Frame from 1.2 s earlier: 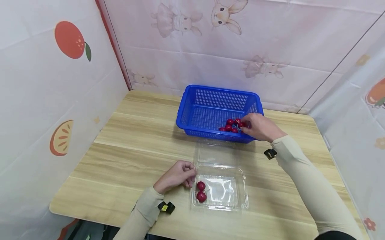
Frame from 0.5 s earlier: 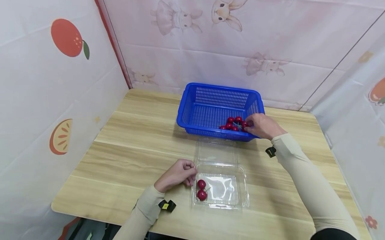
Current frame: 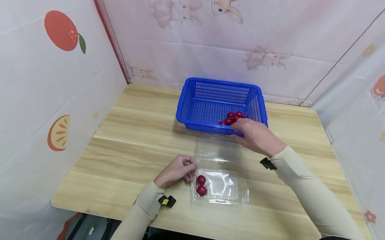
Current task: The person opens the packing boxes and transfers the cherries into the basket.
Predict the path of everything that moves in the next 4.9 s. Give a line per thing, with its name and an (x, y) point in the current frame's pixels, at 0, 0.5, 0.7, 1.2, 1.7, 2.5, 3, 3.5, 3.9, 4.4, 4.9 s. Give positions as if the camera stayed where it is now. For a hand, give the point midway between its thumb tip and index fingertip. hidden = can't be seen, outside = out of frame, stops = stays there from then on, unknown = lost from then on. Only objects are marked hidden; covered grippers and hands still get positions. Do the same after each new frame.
red cherry: (202, 180) (202, 180) (202, 180) (202, 180) (203, 184) (213, 172) (228, 146) (244, 124) (248, 124) hidden hidden
right hand: (228, 134) (209, 168) (206, 175) (201, 181) (203, 184) (210, 176) (222, 151) (235, 125) (241, 115) (240, 120) (219, 143)

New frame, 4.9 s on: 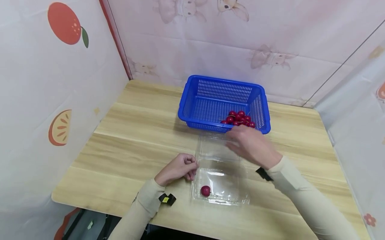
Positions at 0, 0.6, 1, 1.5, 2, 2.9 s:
red cherry: (206, 191) (206, 191) (205, 194) (212, 180) (220, 165) (249, 117)
right hand: (222, 143) (205, 190) (207, 194) (210, 187) (218, 169) (242, 115)

